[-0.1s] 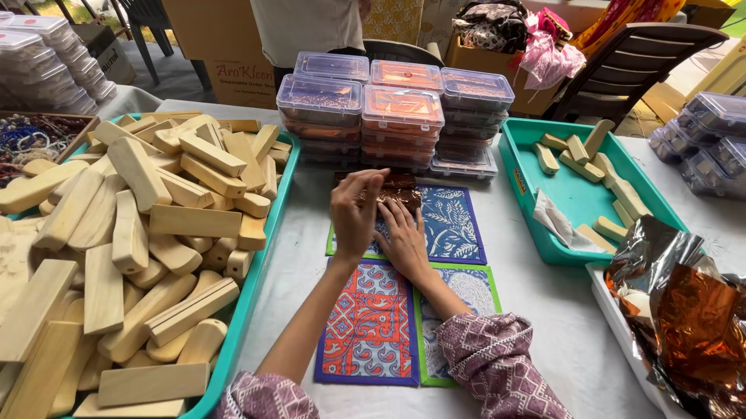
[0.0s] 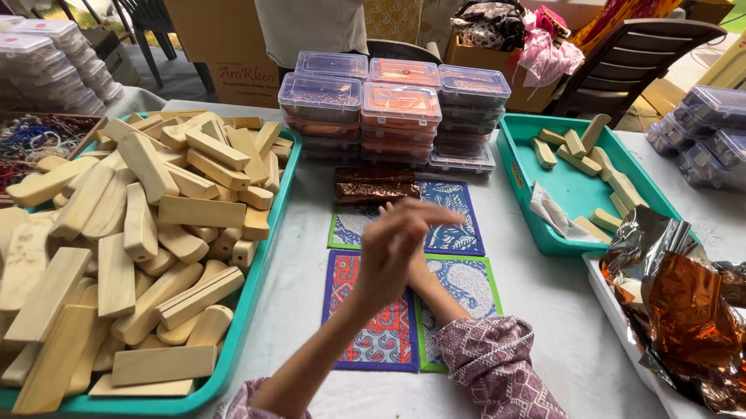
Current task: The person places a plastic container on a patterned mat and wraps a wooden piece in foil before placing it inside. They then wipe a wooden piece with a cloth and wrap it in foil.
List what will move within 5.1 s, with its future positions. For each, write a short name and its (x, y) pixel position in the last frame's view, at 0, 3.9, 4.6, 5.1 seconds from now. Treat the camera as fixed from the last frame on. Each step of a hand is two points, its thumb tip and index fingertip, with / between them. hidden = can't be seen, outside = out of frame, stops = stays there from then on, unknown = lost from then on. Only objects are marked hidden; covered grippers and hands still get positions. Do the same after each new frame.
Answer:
left hand: (422, 228)/(446, 222) outside (390, 275)/(385, 237) (392, 268)/(382, 243)
right hand: (374, 239)/(384, 209) (373, 245)/(383, 226) (444, 210)/(433, 204) (458, 210)/(431, 205)

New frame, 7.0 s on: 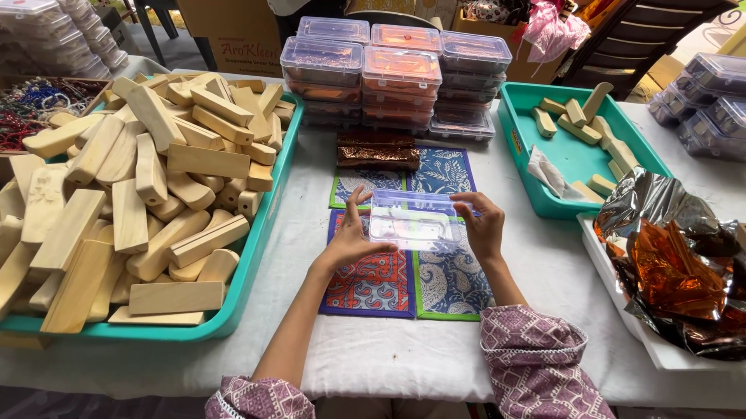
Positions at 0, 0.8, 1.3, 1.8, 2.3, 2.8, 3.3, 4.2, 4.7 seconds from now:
clear plastic hinged container: (414, 221) (418, 205) (417, 206) (415, 206) (413, 209) (412, 211) (414, 216) (416, 217) (415, 210)
white cloth: (549, 175) (549, 175) (549, 175) (549, 175) (549, 175) (549, 175) (549, 175) (551, 159) (421, 225)
left hand: (396, 253)/(361, 184) (420, 234)/(413, 223) (552, 344)/(565, 318) (509, 381)/(518, 341) (489, 388)/(494, 381) (576, 381)/(589, 353) (466, 391)/(491, 394) (390, 223)/(385, 208) (387, 220)/(381, 203)
right hand: (451, 206)/(453, 197) (444, 191)/(446, 182) (441, 190)/(442, 181) (438, 192)/(442, 183) (436, 195)/(439, 186) (436, 196)/(440, 189) (437, 201)/(440, 192) (546, 170)/(556, 161) (447, 210)/(456, 174)

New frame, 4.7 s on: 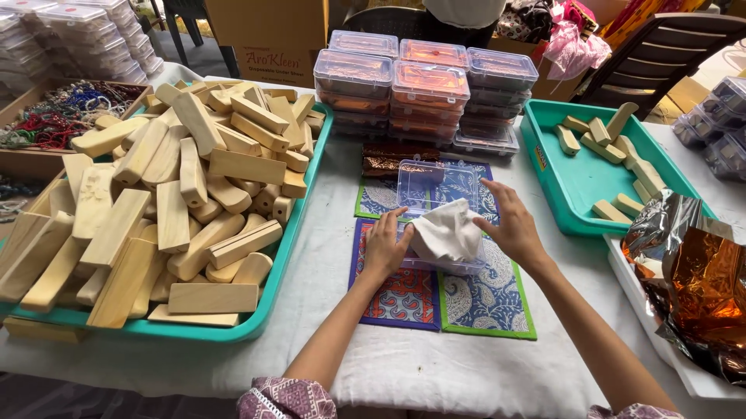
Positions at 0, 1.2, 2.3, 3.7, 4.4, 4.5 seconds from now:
clear plastic hinged container: (438, 216) (439, 219) (432, 220) (443, 220) (458, 203) (460, 201)
white cloth: (446, 232) (439, 251) (445, 256) (578, 174) stops
left hand: (410, 226)/(404, 209) (407, 220)/(403, 208) (409, 223)/(403, 211) (411, 220)/(393, 202) (397, 184)/(397, 161) (398, 184)/(396, 165)
right hand: (472, 218)/(483, 183) (453, 256)/(442, 256) (457, 256)/(446, 259) (466, 219)/(468, 198) (470, 218)/(473, 193) (470, 218)/(473, 193)

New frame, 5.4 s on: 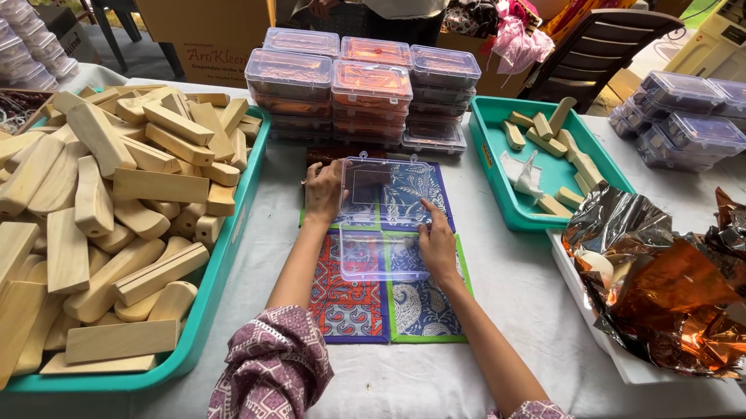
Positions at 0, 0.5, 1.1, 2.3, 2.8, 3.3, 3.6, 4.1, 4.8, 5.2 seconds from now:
clear plastic hinged container: (386, 223) (353, 275) stops
copper foil-wrapped piece: (352, 173) (322, 175) (380, 211) (377, 231) (380, 248) (382, 256) (386, 257) stops
left hand: (347, 191)/(344, 159) (319, 193)/(301, 178) (380, 229)/(372, 210) (365, 238)/(346, 207) (360, 240)/(355, 230) (380, 255)/(376, 245) (387, 272)/(378, 247) (389, 285)/(384, 252) stops
right hand: (422, 226)/(423, 200) (412, 217)/(418, 202) (409, 221)/(400, 213) (409, 231)/(406, 226) (401, 244)/(400, 236) (397, 246)/(395, 231) (397, 243)/(398, 227) (403, 238)/(406, 218) (418, 248)/(402, 237) (421, 256)/(400, 233)

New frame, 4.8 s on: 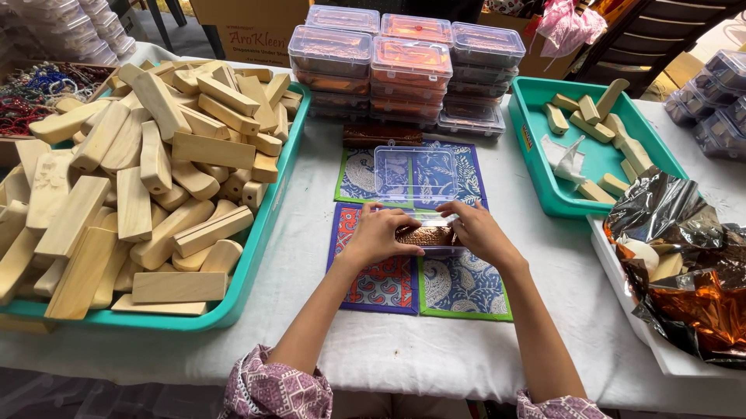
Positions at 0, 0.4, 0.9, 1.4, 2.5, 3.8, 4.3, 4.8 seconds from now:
clear plastic hinged container: (417, 204) (417, 204) (417, 204) (418, 204) (418, 205) (419, 198) (423, 191) (425, 179)
copper foil-wrapped piece: (424, 235) (423, 235) (416, 236) (413, 236) (412, 236) (414, 227) (413, 224) (412, 219)
left hand: (424, 257)/(417, 225) (423, 257)/(416, 226) (422, 255)/(419, 217) (387, 237)/(385, 194) (392, 225)/(387, 220) (406, 243)/(402, 210) (389, 182)/(372, 162) (376, 156)/(380, 126)
right hand: (455, 225)/(439, 213) (457, 233)/(437, 209) (428, 255)/(424, 223) (431, 256)/(426, 226) (430, 258)/(427, 227) (426, 247)/(426, 218) (423, 246)/(424, 217) (420, 250)/(421, 221)

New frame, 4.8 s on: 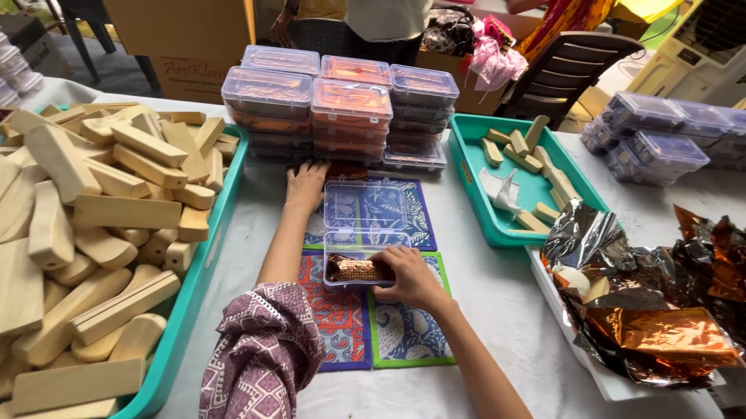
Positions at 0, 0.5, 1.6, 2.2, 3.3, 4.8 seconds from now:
clear plastic hinged container: (366, 235) (369, 231) (369, 356) stops
copper foil-wrapped piece: (359, 270) (362, 269) (382, 295) (382, 295) (382, 295) (373, 280)
copper foil-wrapped piece: (336, 172) (329, 177) (374, 219) (387, 243) (395, 254) (378, 249)
left hand: (326, 192)/(328, 161) (320, 198)/(310, 175) (378, 247)/(368, 224) (356, 233)/(351, 224) (384, 274)/(378, 240) (366, 257)/(363, 234)
right hand: (374, 291)/(373, 260) (377, 293)/(374, 264) (409, 238)/(401, 232) (425, 234)/(420, 227) (420, 238)/(420, 228) (391, 259)/(388, 235)

